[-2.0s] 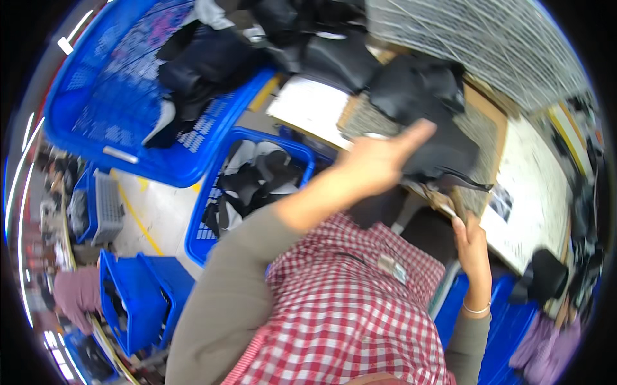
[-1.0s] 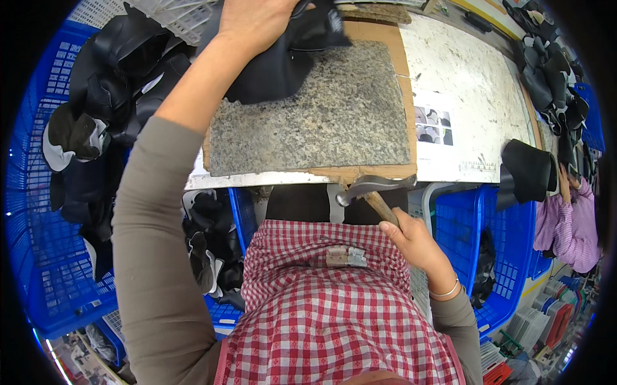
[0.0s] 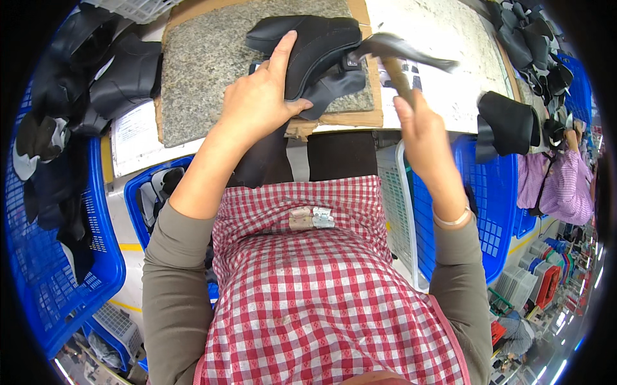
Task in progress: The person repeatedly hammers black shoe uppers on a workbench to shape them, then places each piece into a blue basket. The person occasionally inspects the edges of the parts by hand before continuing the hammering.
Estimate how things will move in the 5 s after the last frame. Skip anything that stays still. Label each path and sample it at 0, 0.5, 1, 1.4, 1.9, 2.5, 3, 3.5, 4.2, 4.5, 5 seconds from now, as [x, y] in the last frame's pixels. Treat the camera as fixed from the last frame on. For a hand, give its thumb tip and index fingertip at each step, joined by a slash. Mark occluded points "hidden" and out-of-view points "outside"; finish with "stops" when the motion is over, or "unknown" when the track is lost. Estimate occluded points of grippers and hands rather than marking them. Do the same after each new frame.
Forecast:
wooden-handled hammer: [397, 75] [376, 70] [356, 77] [347, 90] [337, 74] [289, 166] [328, 153] [305, 179] [360, 134] [299, 79] [314, 79]
black shoe upper: [301, 72] [299, 73] [265, 62] [310, 55] [310, 52] [148, 243] hidden hidden hidden hidden hidden
black shoe upper: hidden hidden hidden hidden hidden hidden [98, 96] [84, 139] [301, 50] [297, 48] [309, 37]
left hand: [303, 103]/[290, 34] [301, 107]/[289, 38] [306, 21]/outside [268, 73]/[297, 35] [295, 41]/[311, 27] [116, 211]/[97, 186] [123, 79]/[118, 67] [56, 148]/[52, 134] [257, 52]/[269, 29] [267, 32]/[265, 20] [247, 37]/[254, 21]
right hand: [383, 104]/[398, 111] [374, 101]/[389, 107] [370, 120]/[387, 117] [358, 115]/[374, 116] [342, 98]/[355, 93] [304, 183]/[315, 172] [336, 176]/[350, 169] [316, 205]/[321, 191] [368, 161]/[378, 159] [311, 92]/[333, 92] [323, 102]/[342, 99]

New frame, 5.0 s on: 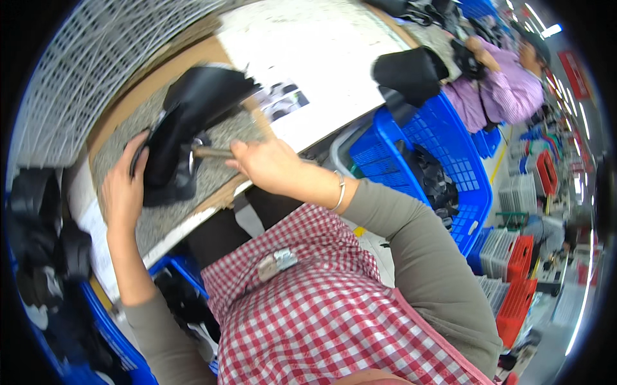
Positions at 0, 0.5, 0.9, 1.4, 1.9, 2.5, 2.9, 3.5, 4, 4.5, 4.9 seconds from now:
wooden-handled hammer: [211, 152] [242, 174] [251, 175] [261, 166] [261, 166] [253, 201] [251, 223] [391, 41] [213, 132] [201, 164] [215, 125]
black shoe upper: [185, 125] [184, 109] [189, 109] [189, 109] [189, 109] [179, 113] [185, 125] [192, 121] [184, 140] [193, 126] [190, 131]
black shoe upper: [408, 79] [408, 79] [408, 79] [408, 79] [332, 21] [296, 28] stops
left hand: [145, 150]/[144, 133] [176, 163]/[148, 138] [215, 167]/[176, 135] [214, 168]/[176, 137] [215, 169]/[177, 138] [160, 166]/[152, 132] [158, 149]/[153, 125] [162, 135]/[156, 121] [160, 135]/[154, 133] [161, 129]/[153, 128] [156, 141]/[152, 132]
right hand: [229, 166]/[243, 154] [248, 166]/[243, 150] [235, 154]/[231, 145] [420, 92]/[437, 90] [328, 12]/[342, 17] [277, 183]/[267, 178] [283, 206]/[279, 189] [371, 70]/[362, 94] [240, 157]/[250, 145] [232, 168]/[242, 155] [243, 139]/[258, 131]

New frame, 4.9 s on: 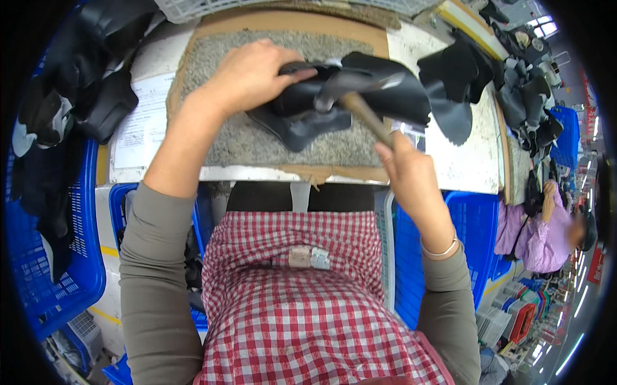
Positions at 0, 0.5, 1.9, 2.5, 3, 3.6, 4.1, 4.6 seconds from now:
wooden-handled hammer: [363, 112] [333, 137] [319, 120] [310, 124] [327, 176] [311, 205] [329, 142] [326, 127]
black shoe upper: [333, 94] [321, 78] [248, 105] [260, 101] [132, 253] [146, 250] hidden hidden
black shoe upper: hidden hidden hidden hidden [43, 166] [55, 125] [286, 81] [299, 106]
left hand: [299, 75]/[296, 63] [249, 112]/[233, 87] [245, 114]/[247, 65] [258, 111]/[250, 61] [138, 258]/[109, 238] [50, 137]/[41, 141] [240, 154]/[275, 148] [269, 92]/[291, 67]
right hand: [375, 143]/[390, 146] [341, 169]/[353, 168] [333, 144]/[348, 145] [331, 144]/[339, 135] [339, 193]/[353, 193] [321, 226]/[341, 223] [335, 170]/[350, 167] [336, 153]/[353, 149]

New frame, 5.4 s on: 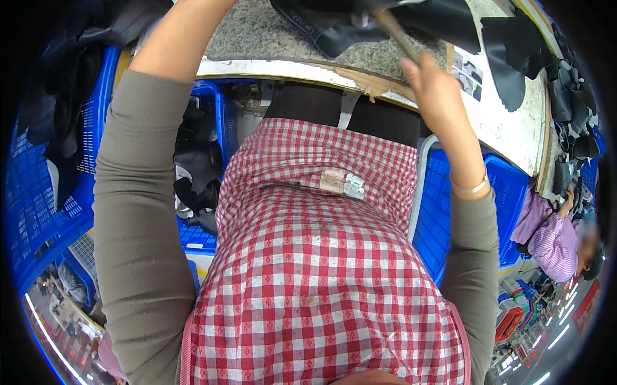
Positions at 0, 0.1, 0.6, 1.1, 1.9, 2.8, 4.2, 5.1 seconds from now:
wooden-handled hammer: [395, 32] [397, 31] [407, 48] [404, 55] [441, 34] [383, 69] [388, 48] [384, 45]
black shoe upper: [366, 19] [361, 16] outside [357, 7] [333, 15] [161, 185] hidden hidden
black shoe upper: hidden hidden hidden hidden hidden hidden [306, 4] outside
left hand: outside outside outside [353, 4]/outside [337, 15]/outside [115, 183]/[80, 169] [253, 4]/outside outside
right hand: [402, 58]/[418, 63] [409, 59]/[426, 62] [407, 82]/[412, 87] [410, 81]/[424, 81] [432, 69]/[442, 77] [393, 98]/[399, 105] [398, 79]/[412, 84] [391, 74]/[406, 79]

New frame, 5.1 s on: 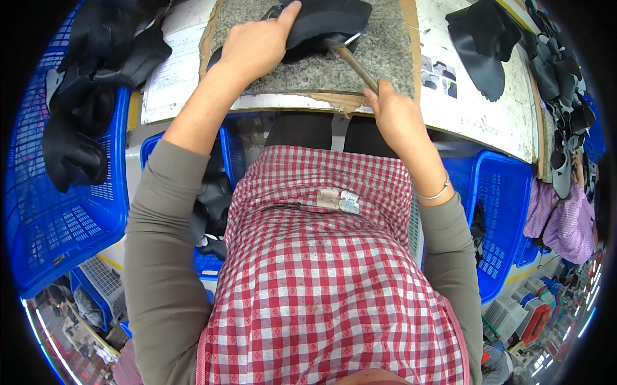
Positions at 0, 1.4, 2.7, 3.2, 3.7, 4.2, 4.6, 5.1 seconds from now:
wooden-handled hammer: [356, 65] [333, 48] [399, 27] [383, 33] [389, 63] [380, 90] [398, 118] [380, 126]
black shoe upper: [301, 29] [281, 41] [360, 14] [361, 2] [264, 39] [186, 194] [167, 173] [167, 173]
black shoe upper: [73, 154] [73, 154] [73, 154] [73, 154] [73, 154] [73, 154] [73, 154] [50, 133]
left hand: [279, 34]/[286, 6] [295, 19]/[300, 3] outside outside [243, 89]/[259, 44] [203, 195]/[197, 176] [119, 136]/[109, 140] [41, 167]/[46, 165]
right hand: [366, 91]/[382, 93] [349, 73]/[369, 74] [398, 56]/[409, 60] [395, 54]/[413, 59] [399, 88]/[405, 87] [395, 117]/[405, 115] [407, 139]/[419, 148] [388, 145]/[402, 149]

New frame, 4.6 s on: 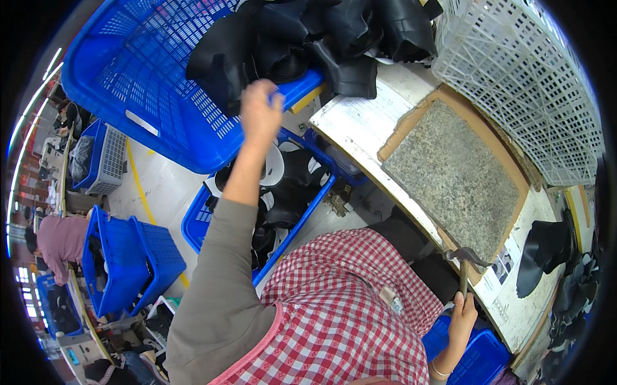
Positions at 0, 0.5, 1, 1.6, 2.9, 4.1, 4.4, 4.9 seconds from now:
wooden-handled hammer: [464, 274] [451, 273] [456, 276] [490, 233] [500, 239] [479, 255] [488, 232] [478, 256]
black shoe upper: [224, 63] [252, 27] [478, 210] [489, 220] [482, 216] [454, 184] [471, 177] [499, 213]
left hand: [280, 103]/[272, 97] [217, 37]/[215, 41] [472, 179]/[496, 194] [507, 209]/[505, 200] [497, 196]/[493, 188] [470, 178]/[484, 151] [501, 163]/[515, 153] [481, 191]/[499, 183]
right hand: [459, 291]/[460, 301] [449, 288]/[451, 296] [450, 295]/[452, 301] [482, 255]/[488, 260] [482, 260]/[485, 266] [475, 276]/[478, 278] [483, 252]/[483, 261] [476, 277]/[477, 283]

